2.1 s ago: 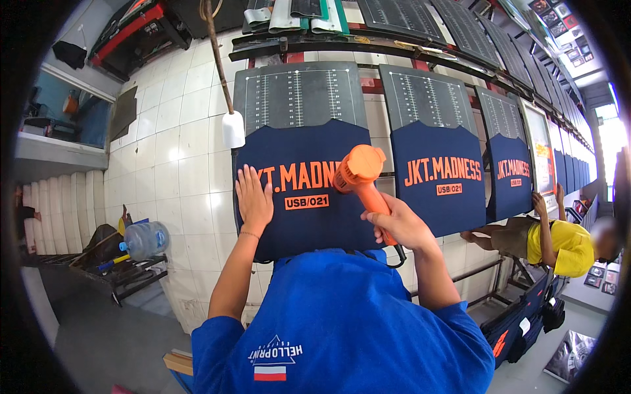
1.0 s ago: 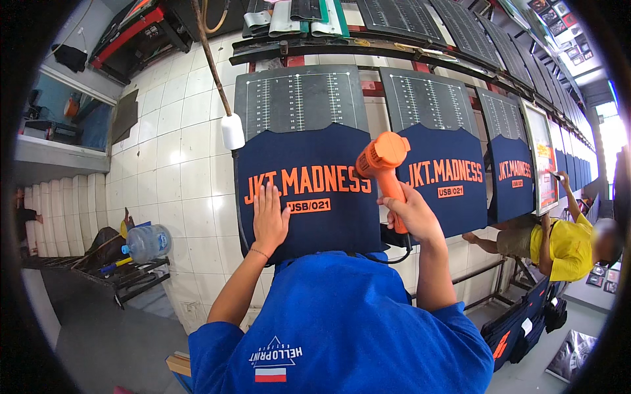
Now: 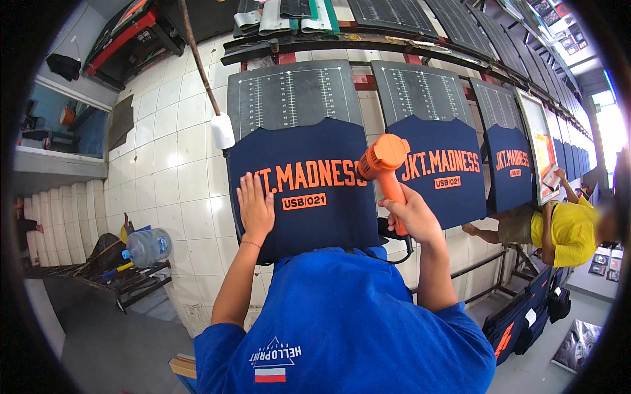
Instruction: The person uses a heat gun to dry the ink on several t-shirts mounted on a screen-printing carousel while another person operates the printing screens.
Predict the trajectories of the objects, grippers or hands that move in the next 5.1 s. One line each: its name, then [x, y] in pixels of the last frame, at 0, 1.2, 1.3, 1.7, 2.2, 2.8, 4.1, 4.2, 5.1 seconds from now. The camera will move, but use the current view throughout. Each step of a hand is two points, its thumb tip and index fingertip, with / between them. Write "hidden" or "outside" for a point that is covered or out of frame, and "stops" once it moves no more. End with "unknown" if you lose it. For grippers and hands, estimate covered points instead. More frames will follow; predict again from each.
orange heat gun: [385, 165] [346, 193] [341, 194] [337, 193] [322, 193] [302, 198] [234, 191] [230, 192] [429, 169]
power cord with white socket: [223, 131] [223, 131] [223, 131] [223, 131] [223, 131] [223, 131] [163, 183] [162, 181] [271, 146]
left hand: [270, 194]/[255, 175] [240, 207]/[236, 189] [231, 190]/[226, 176] [268, 188]/[254, 168] [270, 190]/[256, 170] [270, 217]/[258, 194] [219, 240]/[227, 244] [216, 243]/[225, 247] [258, 248]/[259, 246]
right hand: [385, 202]/[383, 193] [347, 233]/[348, 222] [344, 235]/[346, 226] [338, 236]/[339, 225] [323, 238]/[325, 227] [310, 242]/[311, 232] [249, 229]/[255, 220] [249, 230]/[253, 220] [439, 214]/[430, 188]

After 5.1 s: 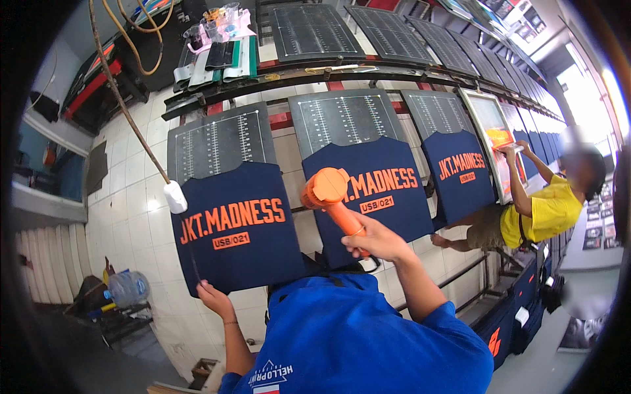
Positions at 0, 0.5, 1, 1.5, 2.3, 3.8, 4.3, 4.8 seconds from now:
orange heat gun: [330, 197] [342, 165] [340, 164] [341, 188] [349, 169] [376, 159] [381, 164] [388, 166]
left hand: [203, 282]/[206, 281] [258, 239]/[236, 238] [276, 217]/[254, 212] [279, 213]/[259, 204] unknown
right hand: [344, 241]/[338, 216] [365, 197]/[369, 201] [360, 191]/[362, 196] [367, 218]/[370, 220] [370, 200]/[371, 203] [389, 192]/[389, 196] [394, 198]/[395, 203] [401, 200]/[401, 204]

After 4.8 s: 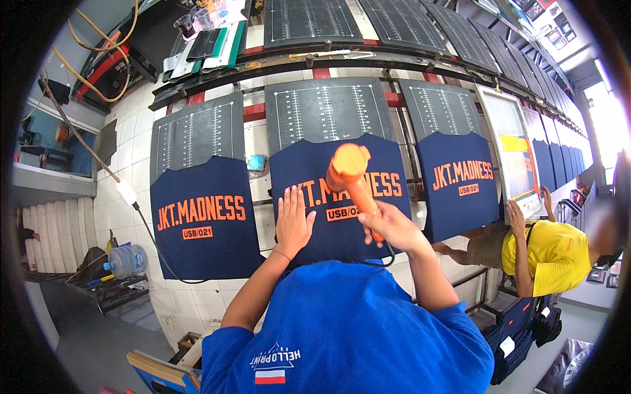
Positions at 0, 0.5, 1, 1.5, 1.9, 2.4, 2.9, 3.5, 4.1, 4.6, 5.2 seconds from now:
orange heat gun: [350, 173] [360, 167] [364, 167] [370, 159] [383, 183] [390, 181] [402, 160] [404, 182] [411, 158] [424, 185] [421, 168]
right hand: [360, 217]/[363, 220] [364, 210]/[366, 214] [367, 206]/[369, 212] [380, 197]/[381, 200] [398, 220]/[398, 221] [402, 220]/[403, 222] [403, 197]/[402, 201] [409, 220]/[408, 224] [409, 193]/[406, 198] [422, 220]/[420, 224] [420, 201]/[416, 206]

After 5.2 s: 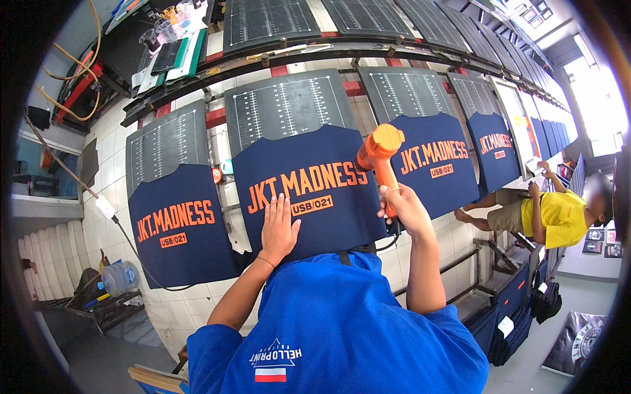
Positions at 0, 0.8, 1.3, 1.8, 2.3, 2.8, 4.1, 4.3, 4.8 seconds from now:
orange heat gun: [381, 153] [354, 190] [349, 189] [328, 194] [304, 199] [313, 198] [427, 132] [431, 143] [433, 149]
power cord with white socket: [104, 207] [104, 207] [104, 207] [104, 207] [104, 210] [146, 208] [380, 107] [428, 100] [428, 100]
left hand: [298, 220]/[286, 199] [269, 195]/[253, 177] [275, 210]/[257, 192] [261, 225]/[254, 210] [149, 265]/[134, 267] [230, 265]/[228, 263] [323, 251]/[306, 253] [331, 224]/[310, 223] [309, 205]/[286, 212]
right hand: [382, 187]/[380, 193] [368, 229]/[367, 231] [361, 230]/[363, 232] [345, 232]/[349, 235] [327, 237]/[331, 238] [337, 237]/[339, 234] [446, 158]/[444, 162] [453, 168]/[452, 172] [456, 174]/[452, 177]

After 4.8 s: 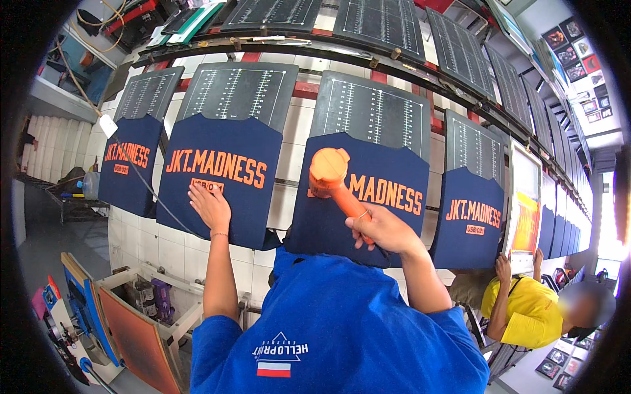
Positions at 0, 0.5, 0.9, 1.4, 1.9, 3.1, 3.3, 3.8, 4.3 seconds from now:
orange heat gun: [331, 177] [342, 180] [359, 159] [360, 180] [381, 164] [390, 190] [395, 185] [400, 179] [413, 167]
left hand: [216, 186]/[196, 183] [206, 183]/[188, 180] [233, 188]/[215, 177] [261, 175]/[244, 158] [249, 166]/[232, 152] [332, 204]/[324, 179] [333, 208]/[324, 183] [322, 207]/[305, 187] [327, 224]/[311, 202]
right hand: [346, 219]/[350, 222] [358, 219]/[361, 224] [364, 200]/[365, 206] [367, 224]/[368, 228] [378, 207]/[377, 210] [392, 230]/[390, 234] [392, 227]/[391, 231] [405, 220]/[404, 225] [413, 207]/[411, 212]

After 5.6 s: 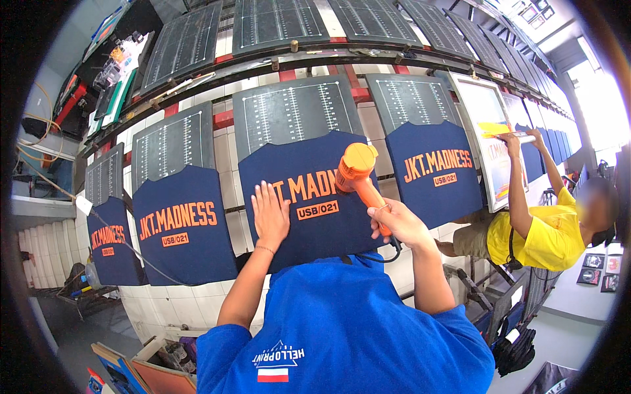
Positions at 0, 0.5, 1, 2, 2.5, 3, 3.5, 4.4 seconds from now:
orange heat gun: [357, 171] [363, 153] [377, 178] [391, 174] [386, 160] [394, 178] [358, 195] [323, 200]
left hand: [286, 202]/[269, 185] [288, 204]/[274, 184] [300, 225]/[290, 202] [271, 191]/[256, 173] [297, 224]/[285, 201] [282, 202]/[266, 184] [197, 224]/[180, 221] [155, 262]/[152, 261]
right hand: [367, 208]/[369, 212] [365, 191]/[365, 196] [379, 216]/[378, 219] [391, 210]/[389, 215] [388, 194]/[386, 200] [392, 216]/[390, 220] [371, 235]/[370, 237] [340, 240]/[342, 241]

